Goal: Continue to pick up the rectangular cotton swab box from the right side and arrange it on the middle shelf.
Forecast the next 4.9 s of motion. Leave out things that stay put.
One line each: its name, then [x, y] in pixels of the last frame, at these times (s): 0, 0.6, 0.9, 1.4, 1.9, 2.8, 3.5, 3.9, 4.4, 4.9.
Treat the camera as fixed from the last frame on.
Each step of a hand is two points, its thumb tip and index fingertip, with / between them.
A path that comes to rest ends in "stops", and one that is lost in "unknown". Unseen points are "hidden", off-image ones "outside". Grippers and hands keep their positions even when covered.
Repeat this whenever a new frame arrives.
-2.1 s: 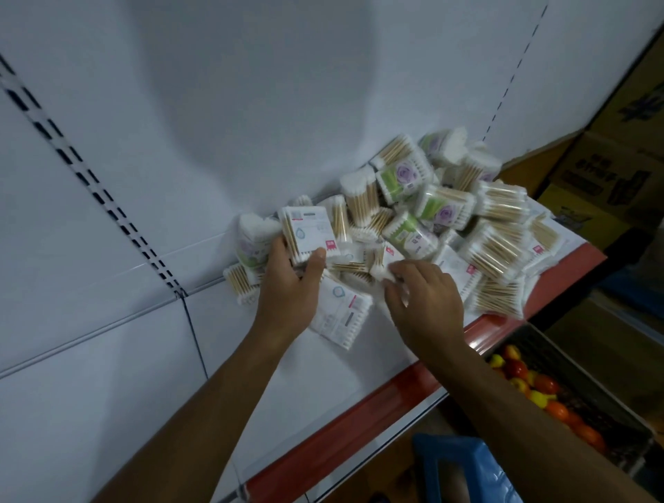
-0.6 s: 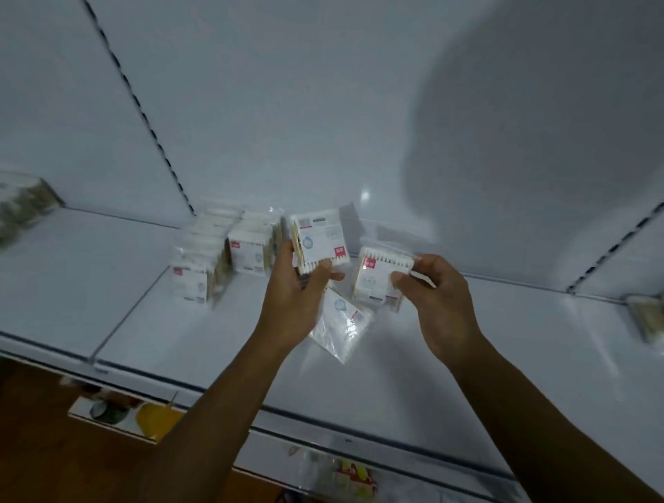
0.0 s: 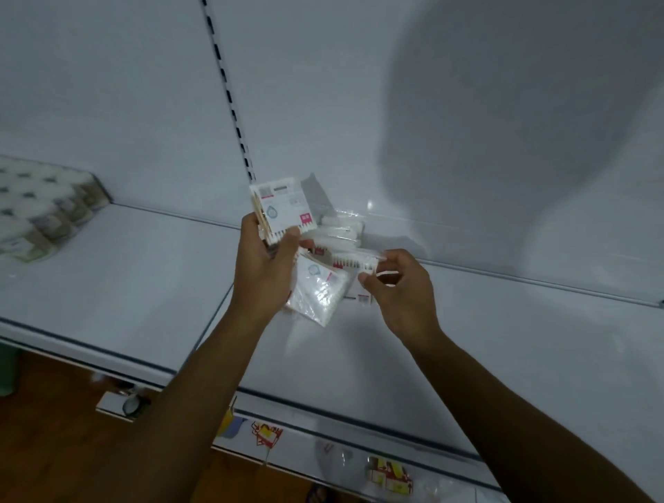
rectangular cotton swab pack: [283, 208] [268, 184] [273, 172] [337, 187] [273, 197] [314, 236] [314, 290] [315, 296] stops
rectangular cotton swab pack: [316, 289] [291, 263] [307, 248] [316, 275] [327, 290] [306, 284] hidden hidden hidden hidden
rectangular cotton swab pack: [355, 275] [334, 269] [312, 279] hidden hidden hidden hidden hidden hidden hidden
left hand: [294, 229]/[283, 218] [275, 203]/[268, 192] [282, 191]/[271, 178] [332, 206]/[327, 181] [273, 211]/[271, 204] [309, 238]/[308, 222] [309, 276]/[312, 259] [309, 285]/[311, 266] [275, 302]/[290, 257] [302, 283]/[316, 228]
right hand: [359, 270]/[373, 258] [329, 268]/[347, 257] [340, 238]/[345, 245] [319, 260]/[329, 238] [335, 289]/[349, 283] [325, 257]/[351, 211] [321, 301]/[339, 302] [322, 308]/[340, 310] [324, 310]/[341, 314] [327, 306]/[359, 289]

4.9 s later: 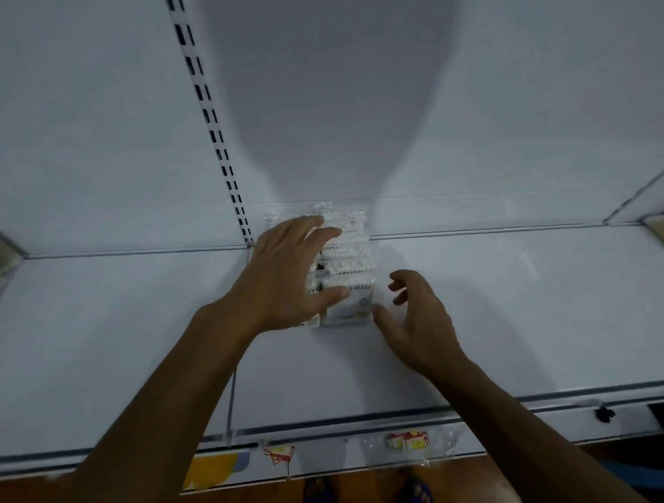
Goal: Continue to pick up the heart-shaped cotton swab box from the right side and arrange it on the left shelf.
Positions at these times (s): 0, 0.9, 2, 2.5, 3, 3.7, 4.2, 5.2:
heart-shaped cotton swab box: hidden outside outside outside outside outside outside [618, 418]
heart-shaped cotton swab box: hidden outside outside outside outside outside outside [511, 310]
left hand: [351, 290]/[337, 227] outside outside outside outside outside outside [489, 336]/[453, 330]
right hand: [367, 305]/[388, 278] outside outside outside outside outside outside [524, 299]/[497, 272]

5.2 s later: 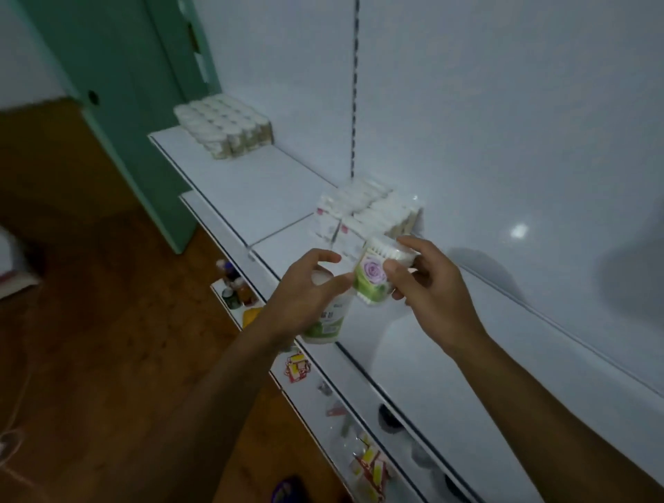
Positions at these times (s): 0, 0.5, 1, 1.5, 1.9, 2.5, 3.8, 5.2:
heart-shaped cotton swab box: [327, 311] [169, 221] [193, 149] [228, 98] [229, 96] [219, 88] [255, 137] hidden
heart-shaped cotton swab box: [380, 270] [188, 176] [218, 122] [260, 120] [265, 132] [263, 125] [263, 125] hidden
left hand: [353, 271]/[344, 258] [184, 188]/[193, 191] [207, 129]/[208, 128] [238, 81]/[236, 79] [240, 80]/[239, 77] [224, 70]/[230, 76] [249, 131]/[256, 127] [548, 437]/[639, 426]
right hand: [386, 262]/[392, 241] [195, 171]/[212, 159] [220, 119]/[236, 112] [254, 125]/[273, 115] [257, 135]/[278, 130] [232, 99]/[254, 103] [244, 145]/[270, 142] [512, 474]/outside

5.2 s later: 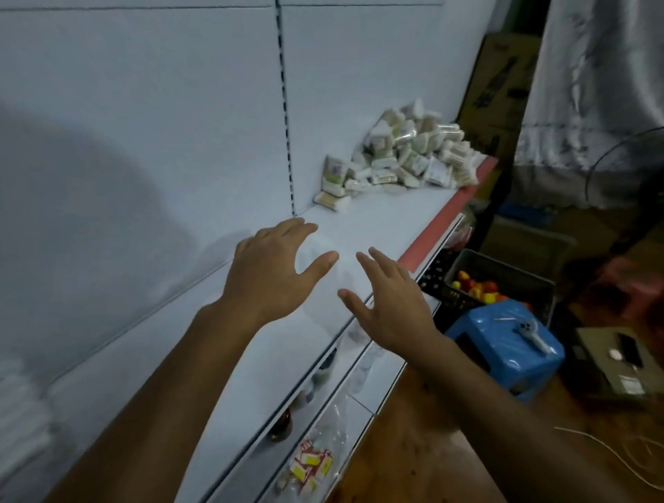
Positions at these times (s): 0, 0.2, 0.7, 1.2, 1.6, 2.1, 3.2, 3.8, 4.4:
heart-shaped cotton swab box: hidden hidden [428, 145] [428, 145] [428, 145] [432, 117] [439, 113] [390, 135] [336, 184]
heart-shaped cotton swab box: hidden hidden [406, 133] [406, 133] hidden hidden [401, 130] [369, 155] [312, 228]
left hand: [334, 251]/[315, 224] [375, 202]/[358, 188] [423, 163]/[407, 155] [440, 144]/[425, 137] [436, 144]/[424, 128] [441, 120]/[430, 117] [408, 133]/[396, 120] [377, 152]/[362, 144] [323, 226]/[300, 214]
right hand: [339, 289]/[360, 250] [371, 236]/[387, 209] [423, 186]/[430, 168] [447, 162]/[450, 144] [452, 156]/[459, 137] [448, 128]/[449, 119] [440, 115]/[445, 101] [393, 134]/[387, 118] [337, 183]/[324, 160]

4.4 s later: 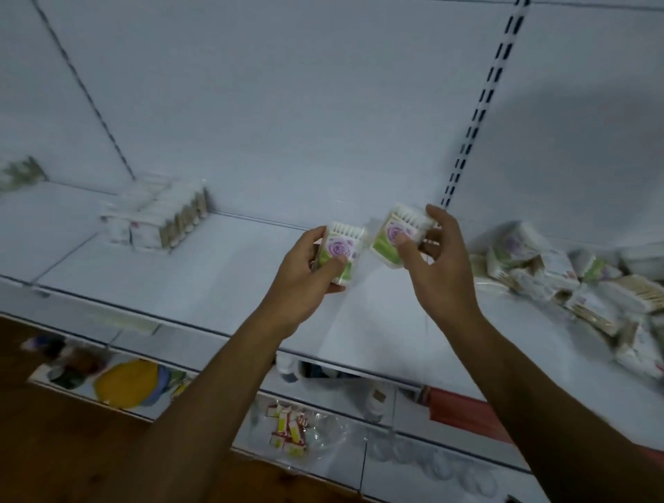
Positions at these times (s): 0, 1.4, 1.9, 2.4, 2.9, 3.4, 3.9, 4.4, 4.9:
heart-shaped cotton swab box: [400, 235] outside outside outside outside stops
heart-shaped cotton swab box: [340, 252] outside outside outside outside outside outside outside outside
left hand: [340, 257]/[337, 231] outside outside outside outside outside outside outside outside
right hand: [400, 235]/[424, 206] outside outside outside outside/[1, 181] outside outside outside outside/[26, 157]

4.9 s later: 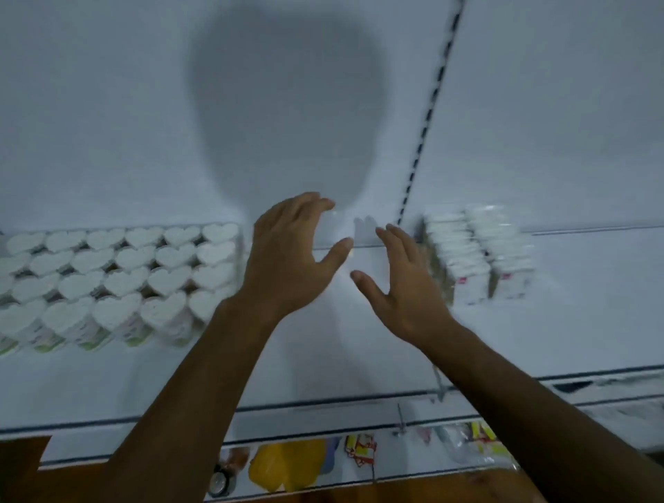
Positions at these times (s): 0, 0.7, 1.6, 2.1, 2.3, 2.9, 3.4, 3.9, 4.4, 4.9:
heart-shaped cotton swab box: hidden outside outside outside outside outside outside outside outside [483, 325]
left hand: [348, 238]/[329, 206] outside outside outside outside outside outside outside outside [569, 372]/[542, 357]
right hand: [351, 267]/[379, 225] outside outside outside outside outside outside outside outside [542, 355]/[525, 304]

